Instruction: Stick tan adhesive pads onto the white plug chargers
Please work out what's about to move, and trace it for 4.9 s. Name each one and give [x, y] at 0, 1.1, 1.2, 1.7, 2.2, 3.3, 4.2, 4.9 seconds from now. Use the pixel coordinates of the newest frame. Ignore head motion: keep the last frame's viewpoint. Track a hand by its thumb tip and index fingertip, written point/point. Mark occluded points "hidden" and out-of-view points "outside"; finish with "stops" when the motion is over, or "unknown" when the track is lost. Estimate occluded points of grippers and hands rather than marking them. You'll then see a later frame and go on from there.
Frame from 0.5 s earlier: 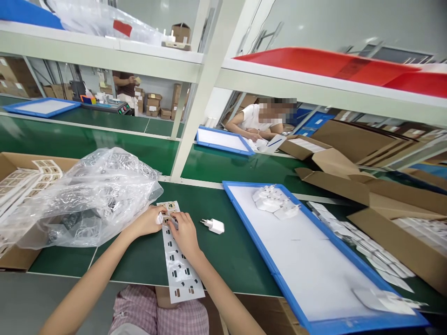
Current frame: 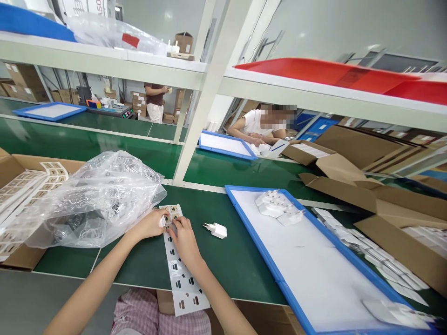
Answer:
white plug charger: [163, 221] [161, 220] [161, 218] [160, 204] [178, 257] [204, 327] [205, 321] [205, 318]
white backing sheet of adhesive pads: [182, 261] [178, 259] [179, 257] [180, 237] stops
tan adhesive pad: hidden [176, 229] [181, 231] [197, 238] [203, 240] outside [209, 330] [209, 328]
left hand: [167, 227]/[170, 217] [163, 223]/[168, 215] [162, 221]/[169, 213] [163, 214]/[161, 198] [183, 266]/[182, 249] outside/[224, 320] outside/[221, 310] outside/[220, 308]
right hand: [170, 226]/[170, 223] [181, 230]/[180, 238] [186, 231]/[188, 240] [202, 238]/[200, 249] [205, 242]/[203, 256] outside [224, 332]/outside outside

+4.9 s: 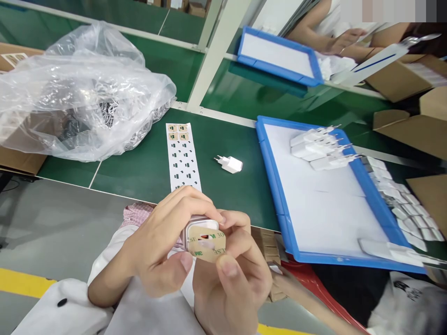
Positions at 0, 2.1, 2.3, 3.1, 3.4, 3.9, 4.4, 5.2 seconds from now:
white plug charger: [202, 232] hidden hidden [163, 264] [179, 277] [189, 281] [191, 273] [193, 277]
tan adhesive pad: [207, 243] hidden hidden hidden [191, 286] [194, 273] [197, 273] [197, 268]

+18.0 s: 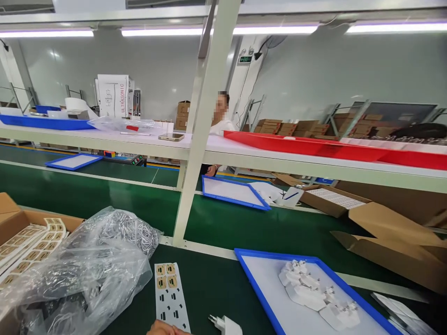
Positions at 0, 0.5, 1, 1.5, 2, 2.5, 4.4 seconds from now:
white plug charger: [230, 327] [230, 327] [230, 327] [230, 327] [230, 327] [230, 327] outside

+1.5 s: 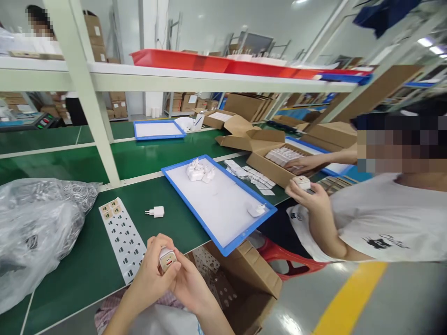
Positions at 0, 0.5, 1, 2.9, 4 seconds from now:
white plug charger: [167, 260] [184, 250] [186, 254] [233, 216] hidden
white plug charger: [157, 212] [157, 212] [157, 212] [150, 225] [102, 233]
tan adhesive pad: [168, 262] [184, 252] [186, 256] hidden hidden
left hand: [176, 259]/[171, 252] [200, 270]/[186, 241] [199, 264]/[190, 247] unknown
right hand: [175, 247]/[163, 252] [189, 240]/[176, 242] unknown

